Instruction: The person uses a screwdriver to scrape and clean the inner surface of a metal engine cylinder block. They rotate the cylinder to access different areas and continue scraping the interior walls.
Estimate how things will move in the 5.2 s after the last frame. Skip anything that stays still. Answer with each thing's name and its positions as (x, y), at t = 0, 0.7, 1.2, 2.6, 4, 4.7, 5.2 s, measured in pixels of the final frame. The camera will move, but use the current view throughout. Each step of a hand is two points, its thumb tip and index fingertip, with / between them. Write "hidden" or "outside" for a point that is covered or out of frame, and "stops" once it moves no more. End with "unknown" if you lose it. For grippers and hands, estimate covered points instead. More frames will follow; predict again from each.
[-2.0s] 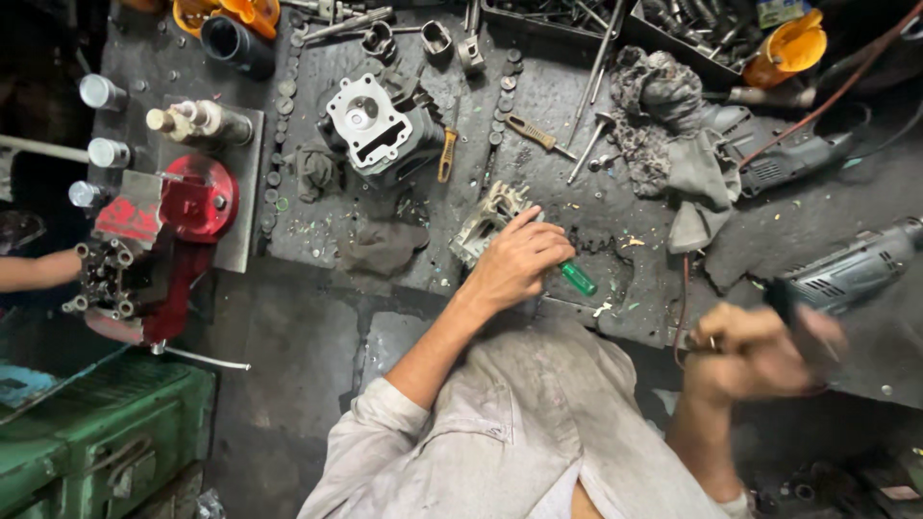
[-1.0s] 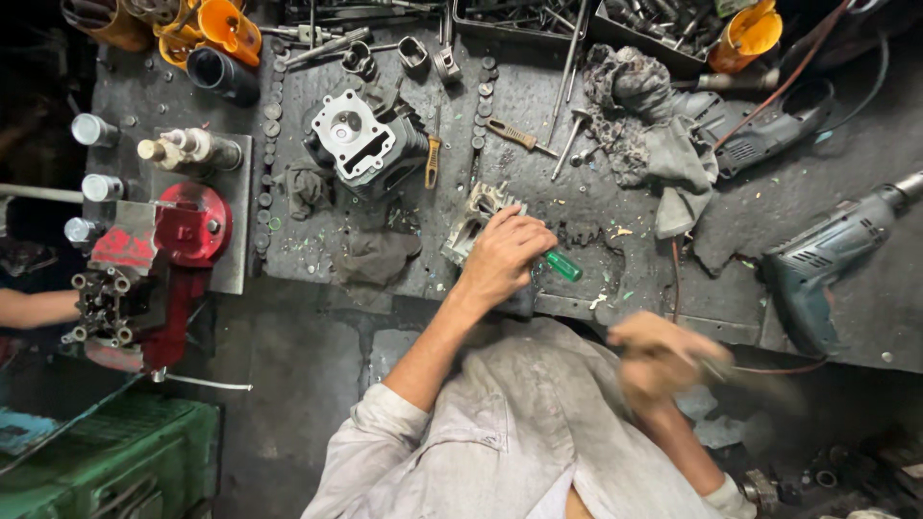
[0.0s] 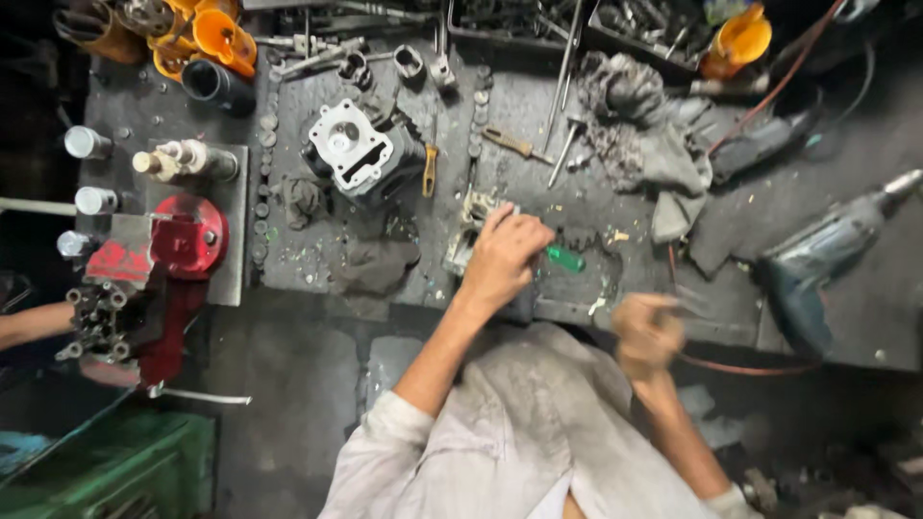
green-handled screwdriver: (558, 255) (557, 261) (560, 246) (560, 256) (553, 267) (549, 282) (548, 288)
thick steel rod tool: (672, 306) (822, 354) (692, 294) (699, 292) (626, 261) (644, 176) (519, 109)
left hand: (533, 256)/(551, 240) (527, 253)/(548, 236) (532, 254)/(551, 234) (533, 254)/(549, 234) (545, 248)/(552, 235) (561, 259)/(558, 239) (551, 264)/(560, 243)
right hand: (633, 312)/(628, 311) (814, 355)/(781, 312) (690, 311)/(669, 319) (680, 286)/(672, 302) (618, 293)/(614, 315) (624, 215)/(629, 201) (524, 137)/(520, 120)

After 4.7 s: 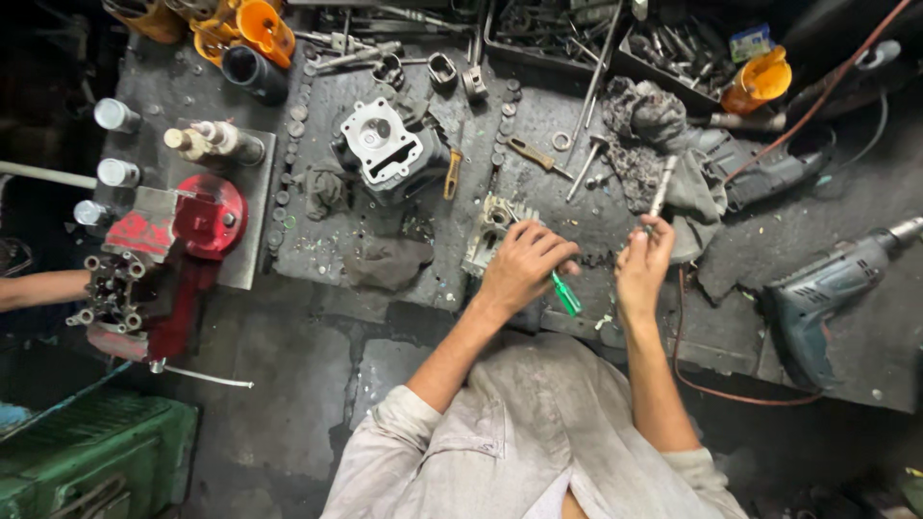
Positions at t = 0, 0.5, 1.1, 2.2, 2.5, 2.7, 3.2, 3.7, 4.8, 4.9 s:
green-handled screwdriver: (562, 291) (561, 297) (545, 294) (533, 234) (518, 233) stops
thick steel rod tool: (660, 195) (542, 121) (489, 118) stops
left hand: (575, 269)/(574, 249) (565, 273)/(576, 253) (568, 274)/(559, 233) (541, 259)/(473, 187) (537, 253)/(473, 192) (536, 259)/(475, 192) (531, 259)/(476, 189) (532, 253)/(469, 193) (539, 253)/(469, 199) (539, 254)/(472, 199)
right hand: (636, 231)/(642, 218) (544, 148)/(540, 132) (561, 249)/(543, 207) (587, 255)/(586, 280) (573, 224)/(570, 262) (558, 220)/(556, 256) (535, 245)/(549, 257) (548, 237)/(555, 265) (552, 242)/(562, 268) (558, 230)/(561, 263)

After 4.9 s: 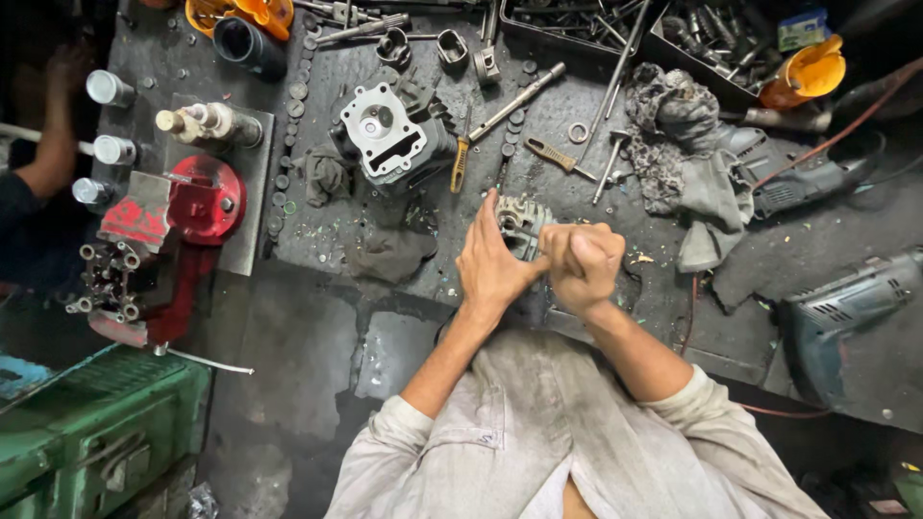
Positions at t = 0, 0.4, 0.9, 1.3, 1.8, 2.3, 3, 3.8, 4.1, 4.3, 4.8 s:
finned metal engine cylinder head: (522, 226) (527, 230) (529, 235) (529, 224) (528, 241) (514, 246) (519, 250) (515, 249) (519, 259) (524, 261) (514, 272)
green-handled screwdriver: (532, 239) (512, 252) (514, 253) (520, 249) (528, 242) (519, 238) (518, 237) (515, 235) (510, 258) (513, 276) (516, 279)
left hand: (554, 254)/(488, 190) (562, 254)/(490, 191) (560, 253)/(491, 195) (531, 244)/(501, 198) (533, 241)/(496, 204) (489, 232)/(490, 227) (481, 231)/(488, 225) (481, 232)/(486, 224) (492, 240)/(496, 231) (497, 250)/(501, 247) (487, 242)/(492, 238)
right hand: (584, 245)/(581, 275) (501, 309)/(512, 320) (484, 302)/(491, 311) (532, 244)/(537, 268) (572, 259)/(578, 281) (570, 251)/(576, 271) (566, 260)/(580, 282) (563, 243)/(569, 264) (540, 291)/(557, 302) (524, 338)/(551, 336) (560, 335)/(578, 333)

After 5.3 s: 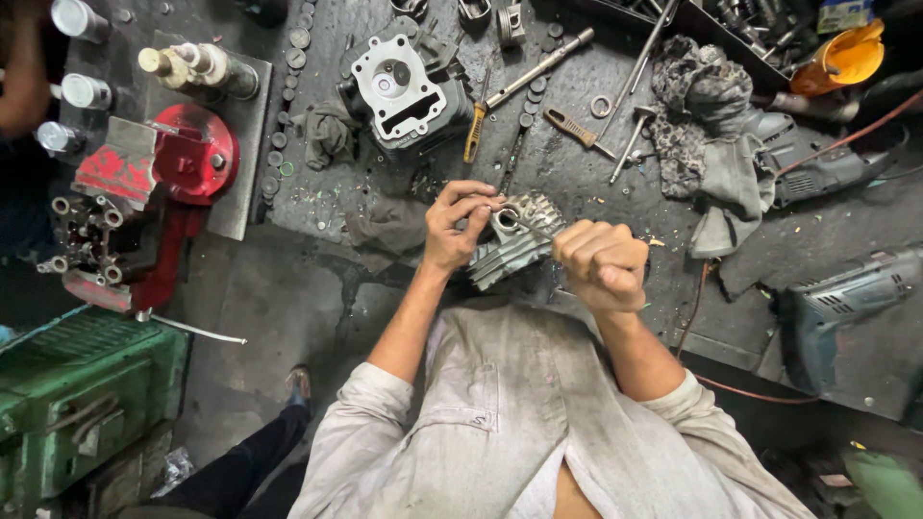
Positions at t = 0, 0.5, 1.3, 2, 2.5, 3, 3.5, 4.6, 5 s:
finned metal engine cylinder head: (515, 239) (511, 243) (500, 244) (505, 244) (500, 252) (497, 247) (500, 244) stops
green-handled screwdriver: (542, 235) (542, 236) (533, 247) (524, 252) (513, 259) (518, 249) (512, 257) (526, 249) (511, 233)
right hand: (605, 277)/(609, 280) (615, 279)/(618, 282) (578, 308)/(583, 302) (538, 293)/(558, 306) (536, 311)/(549, 322) (553, 283)/(551, 304) (538, 311)/(553, 323) (580, 273)/(573, 301) (537, 248)/(533, 276)

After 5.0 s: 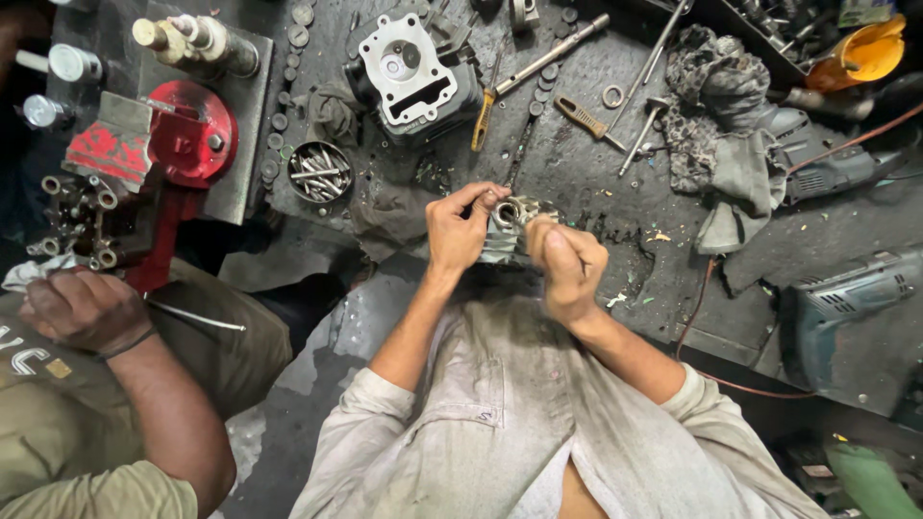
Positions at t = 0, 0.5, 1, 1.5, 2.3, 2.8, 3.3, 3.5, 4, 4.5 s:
finned metal engine cylinder head: (509, 231) (518, 236) (512, 223) (516, 215) (511, 234) (504, 240) (504, 243) (505, 241) (507, 243) (515, 249)
green-handled screwdriver: (525, 223) (554, 230) (528, 216) (534, 203) (527, 226) (523, 211) (525, 211) (524, 209) (523, 209) (539, 219)
left hand: (493, 189)/(498, 186) (487, 187)/(493, 187) (480, 178)/(485, 181) (478, 177)/(484, 181) (487, 191)/(490, 199) (474, 194)/(479, 201) (472, 194)/(476, 199) (476, 194)/(479, 200) (483, 195)/(488, 200) (495, 199)/(502, 200)
right hand: (552, 239)/(545, 268) (636, 232)/(620, 267) (624, 231)/(601, 253) (623, 212)/(608, 245) (600, 242)/(598, 272) (609, 233)/(606, 242) (592, 208)/(600, 235) (594, 196)/(606, 226) (579, 214)/(592, 242) (610, 216)/(614, 251)

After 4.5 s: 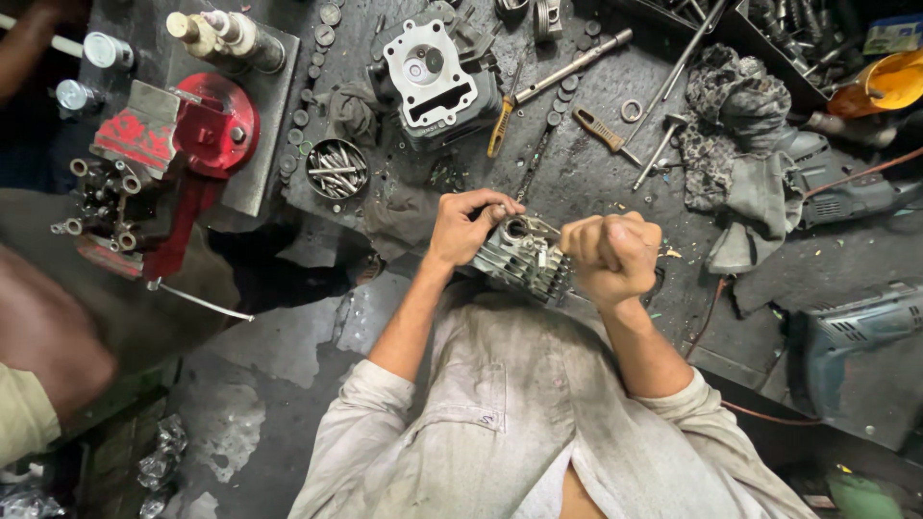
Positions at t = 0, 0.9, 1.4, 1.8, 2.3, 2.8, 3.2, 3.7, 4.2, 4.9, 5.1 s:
finned metal engine cylinder head: (522, 255) (516, 250) (521, 254) (520, 255) (520, 250) (525, 247) (531, 249) (543, 252) (542, 255) (542, 251) (552, 259)
green-handled screwdriver: (549, 228) (545, 217) (552, 225) (554, 224) (556, 231) (557, 222) (559, 229) (578, 234) stops
left hand: (505, 204)/(512, 205) (500, 201)/(505, 206) (500, 203)/(506, 205) (507, 205)/(513, 205) (493, 197)/(499, 201) (497, 201)/(501, 201) (503, 201)/(508, 201) (523, 213)/(527, 209) (517, 215)/(524, 211) (515, 213)/(523, 210) (535, 216)/(540, 214)
right hand: (620, 228)/(623, 263) (606, 227)/(615, 259) (622, 218)/(630, 251) (633, 191)/(632, 227) (636, 222)/(632, 258) (645, 197)/(636, 235) (626, 231)/(626, 265) (666, 223)/(653, 259) (676, 214)/(659, 251) (667, 218)/(654, 254) (630, 208)/(633, 246)

